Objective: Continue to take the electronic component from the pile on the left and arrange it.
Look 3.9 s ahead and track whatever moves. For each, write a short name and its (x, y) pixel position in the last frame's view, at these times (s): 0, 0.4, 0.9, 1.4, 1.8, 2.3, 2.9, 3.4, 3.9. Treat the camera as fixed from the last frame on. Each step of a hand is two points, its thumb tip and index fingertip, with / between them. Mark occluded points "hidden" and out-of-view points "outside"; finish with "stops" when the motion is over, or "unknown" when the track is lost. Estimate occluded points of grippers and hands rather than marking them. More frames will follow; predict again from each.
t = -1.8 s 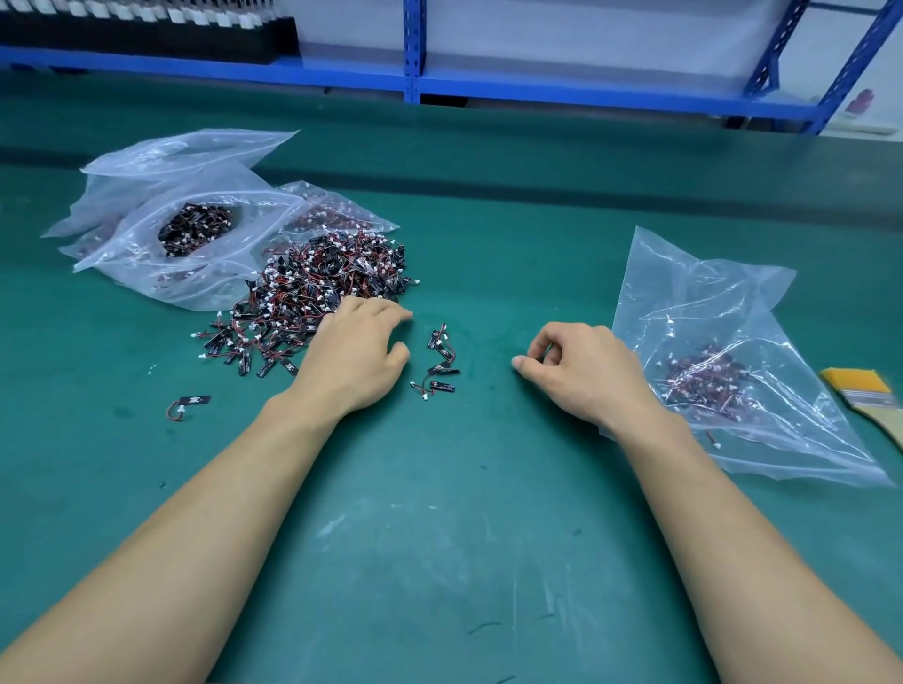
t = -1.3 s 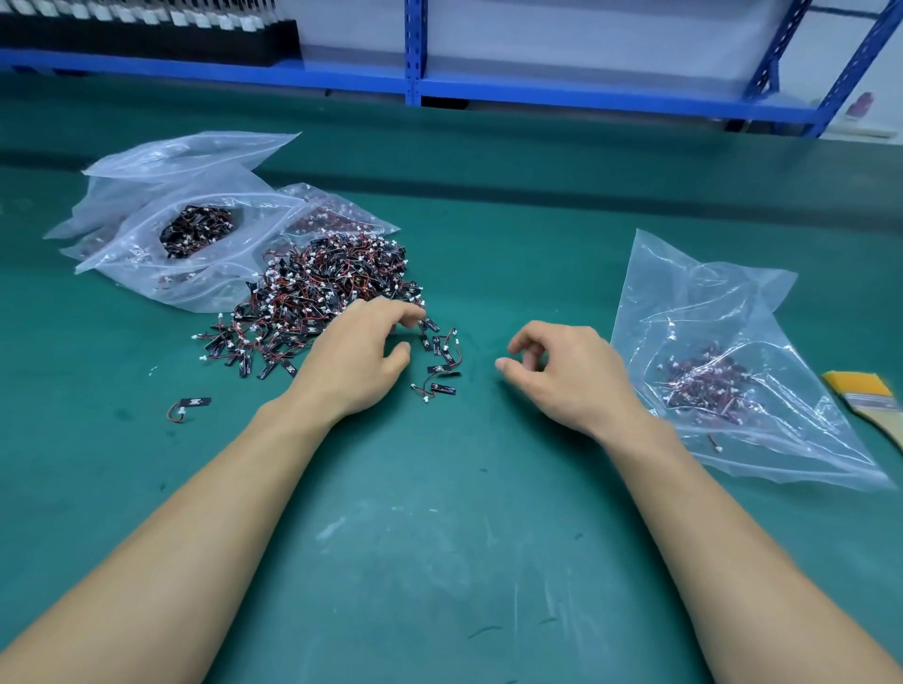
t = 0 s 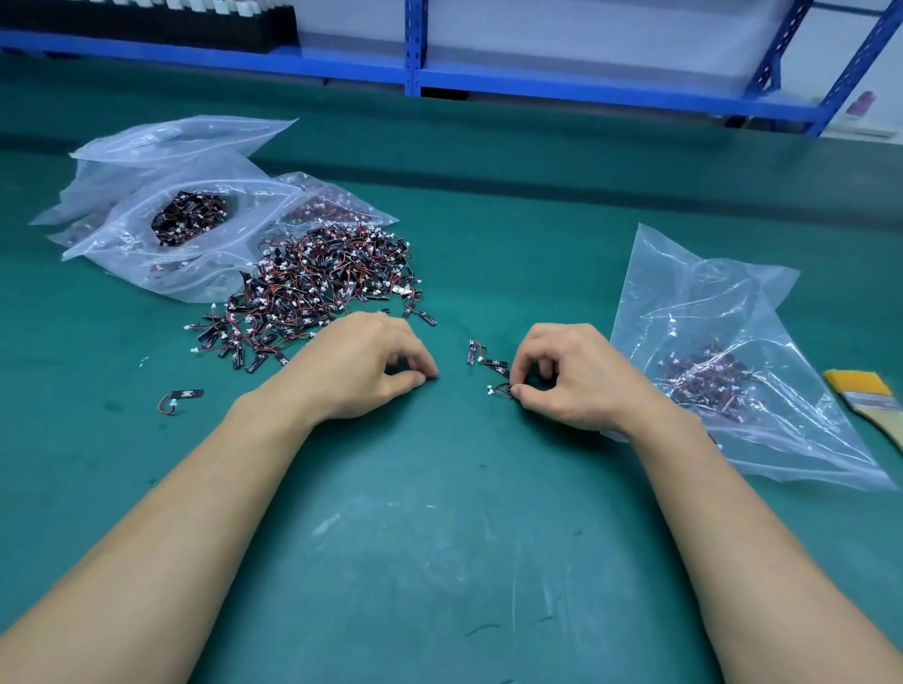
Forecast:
small wired circuit board: hidden hidden hidden hidden hidden hidden hidden (512, 345) (528, 359)
left hand: (423, 374)/(439, 369) (430, 328)/(431, 313) (455, 365)/(470, 356) (473, 374)/(487, 357) (453, 358)/(455, 353) (412, 329)/(424, 315) (416, 334)/(417, 330) (457, 373)/(467, 369) (487, 394)/(508, 379)
right hand: (517, 391)/(518, 394) (513, 356)/(510, 361) (511, 362)/(504, 364) (500, 360)/(503, 365) (503, 354)/(505, 363) (479, 337)/(472, 349) (500, 378)/(503, 382) (521, 333)/(526, 353) (527, 361)/(547, 369)

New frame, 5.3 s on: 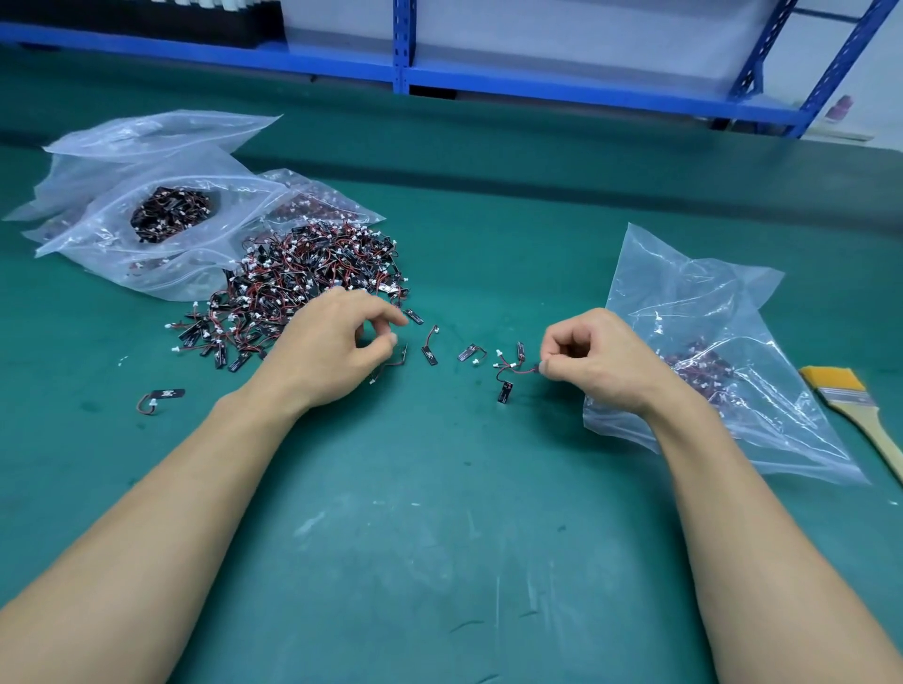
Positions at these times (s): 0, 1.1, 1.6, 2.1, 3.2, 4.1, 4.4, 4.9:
small wired circuit board: (528, 369) (550, 350) (540, 341) stops
small wired circuit board: (504, 391) (504, 391) (504, 391) (435, 424) (376, 432) stops
small wired circuit board: hidden hidden hidden hidden (399, 286) (325, 222) (347, 215) (462, 410)
left hand: (390, 332)/(404, 322) (403, 341)/(409, 328) (385, 319)/(396, 316) (371, 306)/(382, 299) (384, 277)/(394, 271) (318, 224)/(322, 217) (338, 214)/(338, 203) (461, 405)/(459, 386)
right hand: (548, 369)/(566, 377) (561, 350)/(586, 364) (541, 336)/(561, 360) (445, 421)/(428, 423) (431, 382)/(432, 390) (456, 354)/(454, 363) (467, 339)/(465, 349) (489, 323)/(483, 332)

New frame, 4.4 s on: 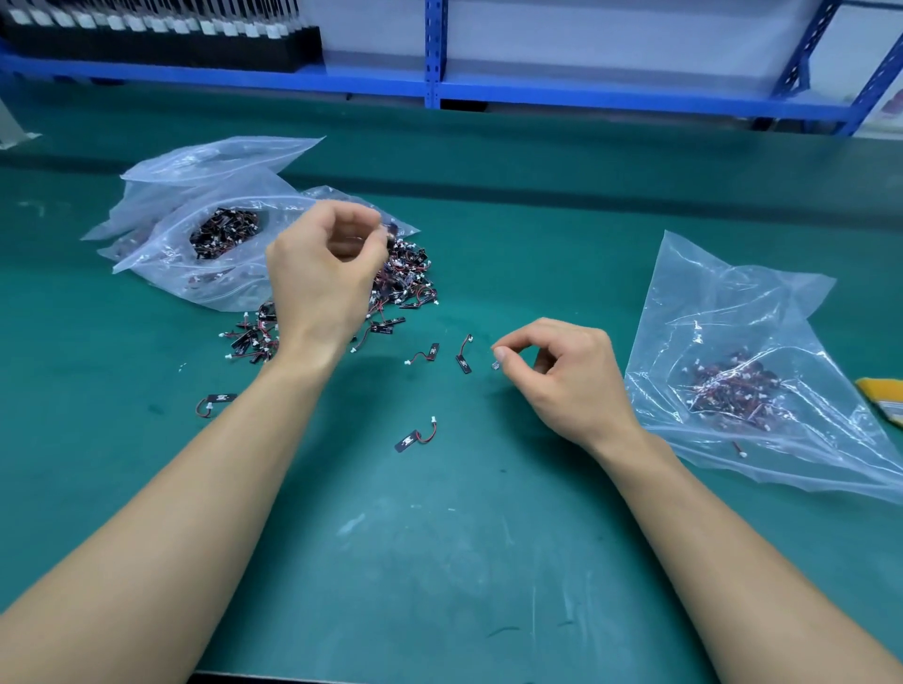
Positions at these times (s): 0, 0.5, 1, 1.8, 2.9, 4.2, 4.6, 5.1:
small wired circuit board: (387, 230) (497, 419) (486, 452) stops
small wired circuit board: hidden hidden (451, 376) (470, 359) (477, 353) (475, 444) stops
small wired circuit board: hidden hidden (464, 389) (487, 356) (502, 368) (528, 455) stops
small wired circuit board: hidden hidden hidden (497, 356) (519, 361) (570, 445) (584, 431) (571, 446)
left hand: (379, 229)/(379, 220) (496, 413)/(495, 395) (456, 379)/(457, 356) (464, 371)/(469, 313) (461, 360)/(472, 347) (437, 446)/(435, 425) (448, 432)/(442, 412) (423, 340)/(417, 353)
right hand: (502, 349)/(500, 358) (523, 333)/(517, 342) (516, 341)/(513, 353) (503, 359)/(505, 359) (527, 361)/(529, 362) (567, 434)/(557, 425) (573, 404)/(561, 410) (557, 421)/(566, 430)

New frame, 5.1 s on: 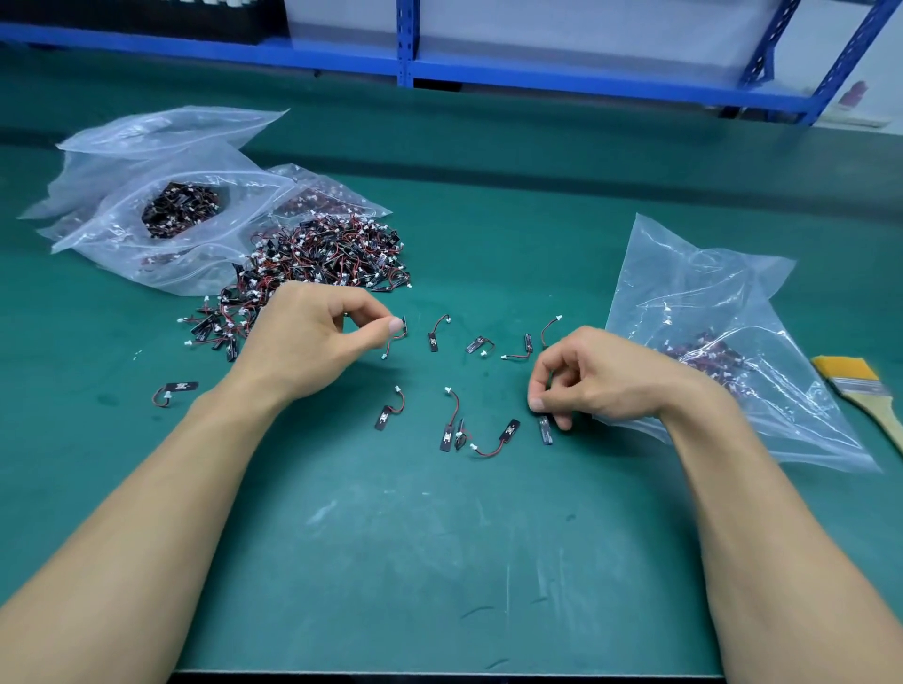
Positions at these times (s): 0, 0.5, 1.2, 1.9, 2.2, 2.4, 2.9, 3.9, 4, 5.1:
left hand: (395, 322)/(389, 336) (376, 312)/(377, 318) (373, 323)/(389, 310) (374, 326)/(389, 312) (376, 328)/(390, 313) (377, 326)/(390, 314) (369, 321)/(386, 309) (359, 317)/(388, 294) stops
right hand: (531, 403)/(540, 412) (555, 307)/(562, 333) (550, 349)/(562, 345) (554, 345)/(561, 353) (546, 347)/(561, 355) (546, 348)/(561, 355) (548, 338)/(562, 349) stops

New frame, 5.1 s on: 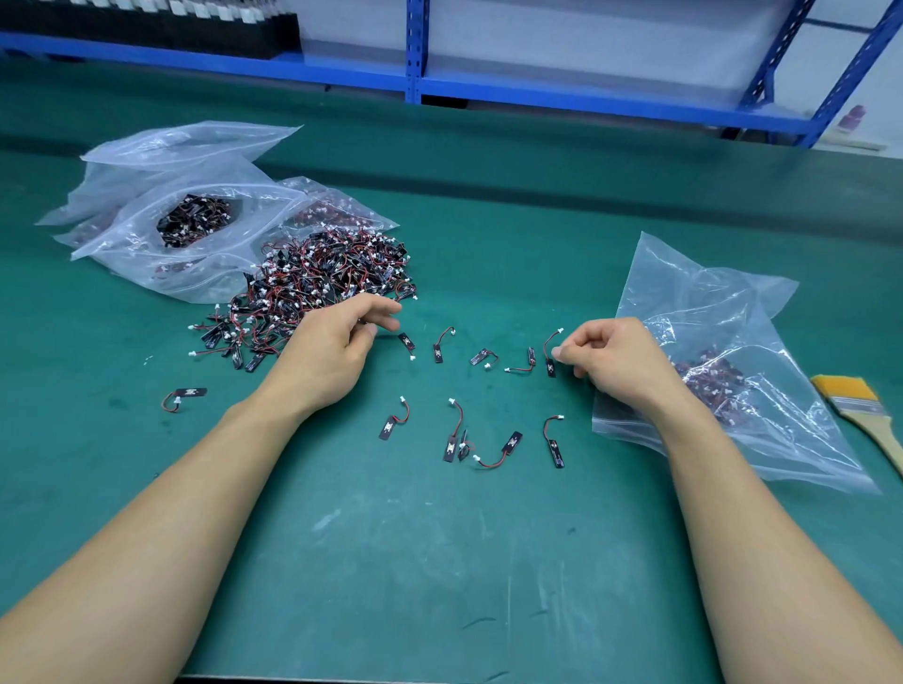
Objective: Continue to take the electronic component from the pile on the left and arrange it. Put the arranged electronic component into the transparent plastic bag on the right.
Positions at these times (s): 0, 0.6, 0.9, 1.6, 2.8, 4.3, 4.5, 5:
transparent zip bag of components: (720, 368) (720, 368) (720, 368) (720, 368) (720, 368) (694, 340) (693, 369) (703, 364)
handful of wired circuit boards: hidden hidden hidden hidden hidden (495, 373) (501, 374) (491, 351)
left hand: (366, 326)/(396, 310) (365, 325)/(396, 310) (366, 326)/(394, 311) (366, 325)/(394, 310) (440, 382)/(429, 323) (533, 397)/(521, 335) (531, 396)/(518, 359) (497, 351)/(489, 350)
right hand: (551, 350)/(565, 363) (551, 350)/(565, 363) (551, 350)/(565, 363) (550, 350)/(564, 362) (557, 343)/(571, 366) (663, 404)/(631, 386) (624, 345)/(606, 341) (610, 328)/(600, 328)

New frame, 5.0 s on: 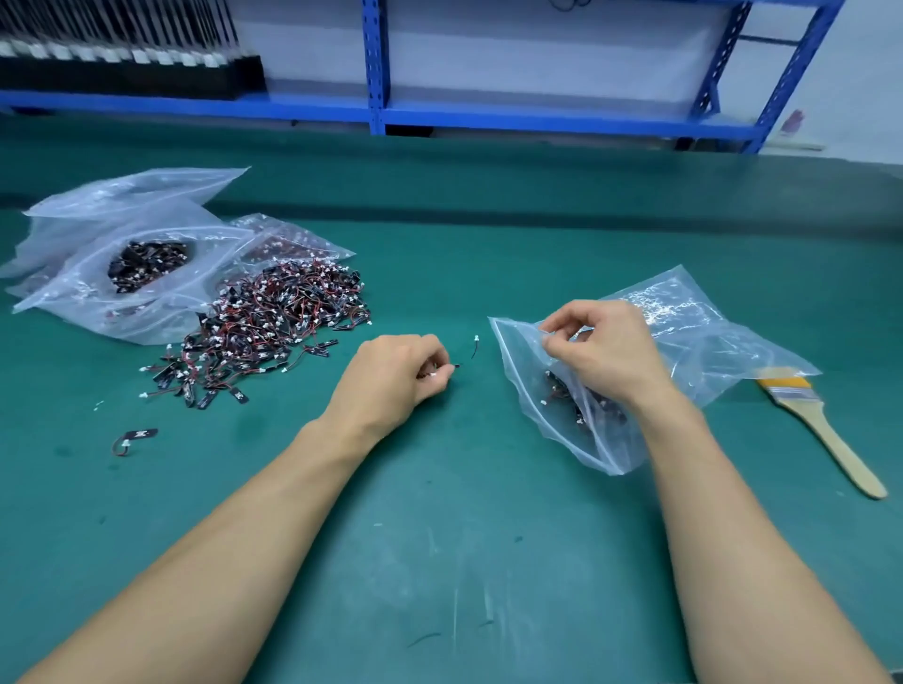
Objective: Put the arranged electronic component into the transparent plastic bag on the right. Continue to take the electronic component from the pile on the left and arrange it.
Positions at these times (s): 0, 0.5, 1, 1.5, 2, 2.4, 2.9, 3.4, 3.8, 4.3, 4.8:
transparent zip bag of components: (635, 367) (643, 362) (651, 357) (641, 360) (612, 364) (599, 369) (626, 381) (646, 366) (662, 371) stops
handful of wired circuit boards: (440, 369) (547, 357) (545, 385) (547, 391) hidden hidden hidden hidden hidden hidden hidden
small cluster of wired circuit boards: hidden hidden hidden hidden hidden hidden (366, 317) (383, 341) (439, 392) (445, 394) (428, 380)
left hand: (446, 369)/(438, 369) (530, 361)/(527, 376) (562, 368)/(543, 333) (535, 418)/(518, 398) (543, 424)/(554, 392) (390, 365)/(394, 338) (387, 353)/(379, 317) (395, 367)/(392, 338) (431, 416)/(450, 368) (388, 398)/(404, 364) (327, 358)/(344, 335)
right hand: (548, 339)/(539, 340) (552, 320)/(542, 320) (555, 312)/(545, 310) (553, 308)/(544, 308) (524, 325)/(515, 297) (501, 355)/(525, 383) (520, 396)/(532, 400) (525, 347)/(565, 375) (486, 384)/(507, 375) (450, 397)/(447, 381) (423, 381)/(428, 379)

